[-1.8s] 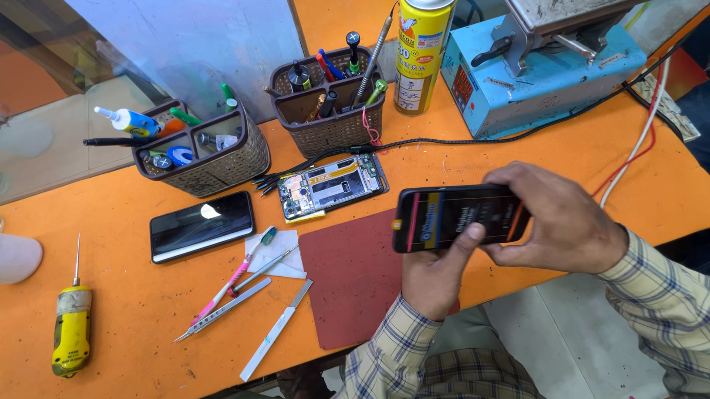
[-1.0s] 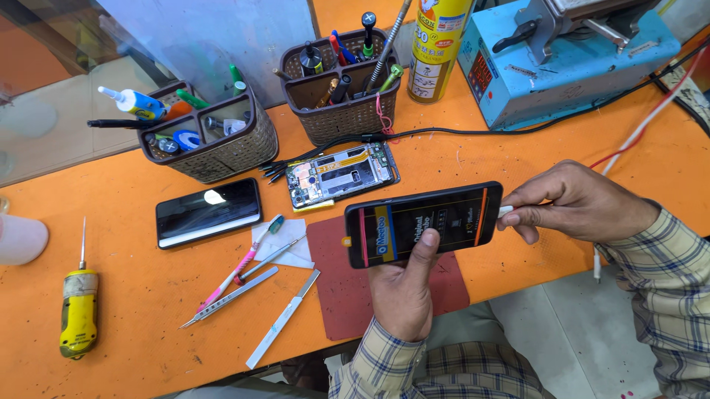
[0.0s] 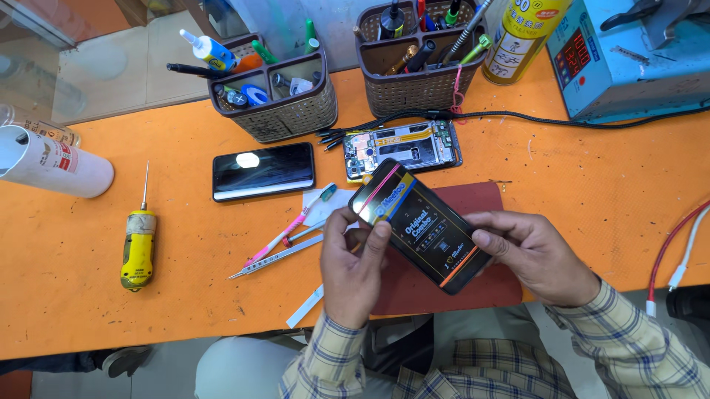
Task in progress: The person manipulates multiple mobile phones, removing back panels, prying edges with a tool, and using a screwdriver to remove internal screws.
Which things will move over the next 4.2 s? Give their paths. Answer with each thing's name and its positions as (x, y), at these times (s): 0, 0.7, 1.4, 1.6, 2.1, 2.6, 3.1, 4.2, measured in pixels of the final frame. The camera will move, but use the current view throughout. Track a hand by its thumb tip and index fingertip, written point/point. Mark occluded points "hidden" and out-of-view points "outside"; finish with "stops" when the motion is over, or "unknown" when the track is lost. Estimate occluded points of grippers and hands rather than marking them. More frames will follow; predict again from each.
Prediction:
blue smartphone: (422, 227) (397, 232) (395, 232) (394, 232) (396, 232) (397, 233) (395, 231) (436, 238)
black phone case: (422, 229) (395, 231) (393, 232) (392, 232) (395, 231) (398, 232) (398, 228) (439, 237)
orange rubber band: (459, 266) (449, 270) (439, 273) (439, 273) (435, 276) (437, 275) (434, 268) (469, 229)
pink rubber band: (378, 187) (378, 201) (374, 200) (374, 199) (363, 193) (361, 195) (345, 200) hidden
left hand: (385, 224)/(366, 213) (438, 253)/(349, 201) (439, 250)/(344, 195) (438, 250)/(344, 194) (434, 243)/(355, 192) (438, 245)/(358, 192) (421, 234)/(360, 200) (450, 273)/(423, 204)
right hand: (480, 238)/(455, 226) (458, 262)/(450, 239) (456, 273)/(444, 243) (455, 271)/(445, 242) (468, 278)/(446, 249) (466, 282)/(445, 248) (444, 284)/(435, 244) (509, 244)/(495, 218)

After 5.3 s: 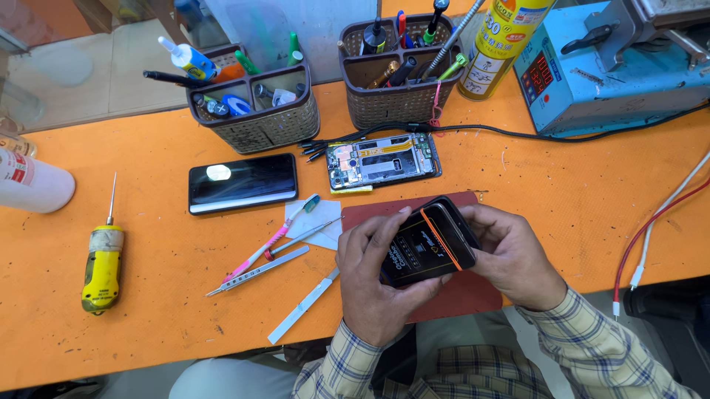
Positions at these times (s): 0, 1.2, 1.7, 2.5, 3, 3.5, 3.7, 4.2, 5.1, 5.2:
blue smartphone: (422, 244) (371, 246) (395, 253) (397, 263) (403, 269) (344, 245) (354, 245) (416, 255) (411, 274) (410, 276)
black phone case: (429, 239) (532, 189) stops
phone back panel, blue outside and black inside: hidden (372, 245) (397, 255) (399, 263) (405, 269) (344, 245) (354, 245) (416, 255) (413, 274) (413, 276)
orange rubber band: (440, 239) (339, 207) (389, 231) (391, 228) (413, 211) (433, 195) stops
pink rubber band: hidden (407, 288) (408, 304) (402, 315) (405, 327) (394, 272) (411, 252) (432, 207) (407, 235) (410, 237)
left hand: (443, 281)/(405, 212) (320, 239)/(375, 194) (412, 261)/(424, 250) (405, 262)/(410, 234) (409, 264)/(422, 247) (321, 239)/(328, 198) (323, 249)/(326, 204) (397, 282)/(393, 250) (420, 276)/(403, 266) (421, 279)/(404, 264)
right hand: (454, 251)/(443, 222) (575, 197)/(607, 169) (419, 239)/(424, 219) (410, 240)/(418, 216) (457, 159)/(458, 153) (436, 230)/(431, 200) (404, 277)/(392, 247) (445, 234)/(431, 216) (432, 242)/(422, 196) (433, 245)/(424, 192)

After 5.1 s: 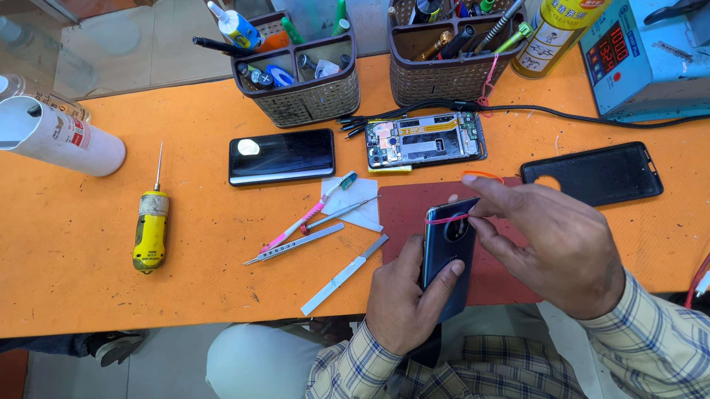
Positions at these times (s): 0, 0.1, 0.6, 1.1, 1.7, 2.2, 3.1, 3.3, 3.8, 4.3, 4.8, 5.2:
blue smartphone: (448, 259) (448, 261) (443, 259) (433, 258) (456, 272) (418, 236) (436, 242) stops
phone back panel, blue outside and black inside: (450, 259) (451, 261) (444, 259) (434, 258) (458, 272) (420, 236) (439, 241) stops
pink rubber band: (449, 218) (452, 221) (441, 214) (440, 214) (529, 157) (478, 162) stops
left hand: (458, 263)/(440, 251) (460, 266)/(442, 249) (453, 259)/(436, 245) (441, 258)/(427, 243) (453, 272)/(447, 254) (376, 234)/(393, 193) (452, 267)/(413, 205) (453, 269)/(417, 208) (454, 268)/(424, 215) (457, 272)/(422, 213) (455, 268)/(418, 213) (455, 266)/(417, 212)
right hand: (475, 227)/(471, 178) (475, 231)/(472, 174) (469, 217)/(468, 181) (470, 219)/(471, 179) (529, 158)/(551, 118) (453, 294)/(458, 232) (471, 290)/(466, 235) (469, 288)/(466, 233) (471, 283)/(454, 224) (462, 285)/(456, 231) (473, 290)/(460, 231) (473, 293)/(461, 237)

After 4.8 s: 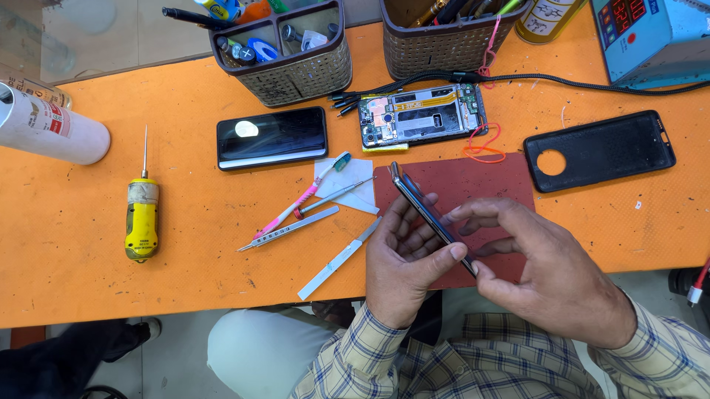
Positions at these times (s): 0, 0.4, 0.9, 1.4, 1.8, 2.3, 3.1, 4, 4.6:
blue smartphone: (435, 222) (435, 221) (435, 218) (434, 218) (432, 217) (434, 214) (451, 227) (456, 219) (459, 217)
left hand: (458, 248)/(420, 191) (458, 246)/(418, 190) (461, 248)/(418, 189) (459, 246)/(417, 189) (458, 247)/(419, 188) (461, 262)/(427, 188) (472, 268)/(422, 184) (474, 253)/(426, 178) (473, 246)/(434, 181)
right hand: (478, 271)/(465, 210) (477, 274)/(465, 216) (475, 271)/(470, 219) (474, 269)/(470, 217) (462, 256)/(463, 192) (462, 253)/(453, 181) (446, 212)/(419, 161) (437, 181)/(431, 155) (467, 223)/(456, 163)

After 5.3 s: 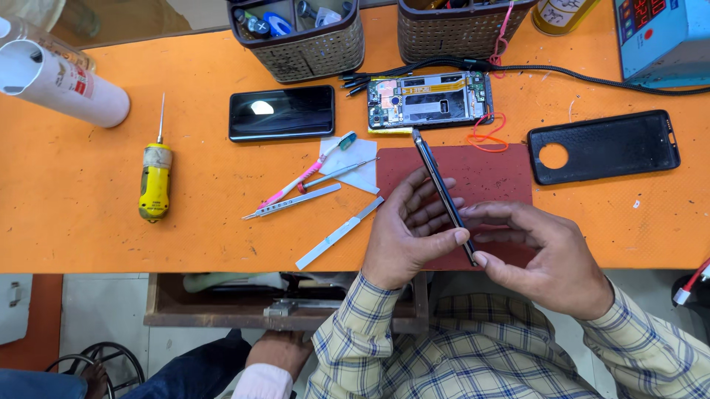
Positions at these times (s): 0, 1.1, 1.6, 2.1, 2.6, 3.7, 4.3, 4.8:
blue smartphone: (444, 197) (440, 198) (437, 195) (433, 196) (436, 203) (424, 217) (437, 212) (437, 212)
phone back panel, blue outside and black inside: (447, 196) (451, 192) (461, 173) (488, 134) (548, 107) (584, 157) (572, 168) (550, 172)
left hand: (463, 235)/(431, 169) (460, 230)/(429, 168) (456, 225)/(428, 165) (440, 224)/(413, 159) (422, 223)/(435, 177) (412, 230)/(420, 196) (424, 216)/(441, 184) (430, 218)/(440, 181)
right hand: (483, 259)/(476, 213) (481, 242)/(479, 206) (512, 212)/(507, 186) (573, 148)/(576, 129) (631, 68)/(630, 60) (671, 144)/(670, 133) (657, 160)/(659, 158) (628, 168)/(630, 169)

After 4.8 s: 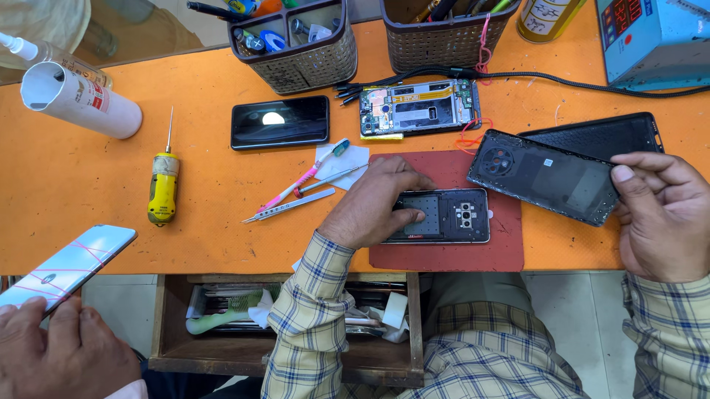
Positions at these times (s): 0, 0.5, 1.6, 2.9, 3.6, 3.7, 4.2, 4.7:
blue smartphone: (430, 216) (425, 210) (425, 210) (425, 210) (493, 151) (479, 157) (464, 212) (553, 200)
phone back panel, blue outside and black inside: (544, 177) (535, 180) (525, 182) (534, 147) (641, 136) (635, 136) (602, 161) (668, 153)
dark red work mat: (446, 211) (446, 211) (446, 211) (446, 211) (446, 211) (446, 211) (446, 211) (570, 193)
wooden drawer: (286, 327) (286, 327) (292, 323) hidden (465, 220) (465, 220) (465, 220) hidden
left hand: (422, 221)/(432, 186) (316, 324)/(293, 312) (346, 349)/(274, 343) (479, 316)/(470, 296) (454, 152)/(440, 136) (443, 150)/(430, 139) (418, 204)/(411, 196) (491, 201)/(484, 186)
right hand: (620, 172)/(623, 174) (602, 176)/(609, 166) (579, 175)/(592, 173) (595, 158)/(604, 151) outside (694, 141)/outside (616, 202)/(643, 109) (689, 191)/outside

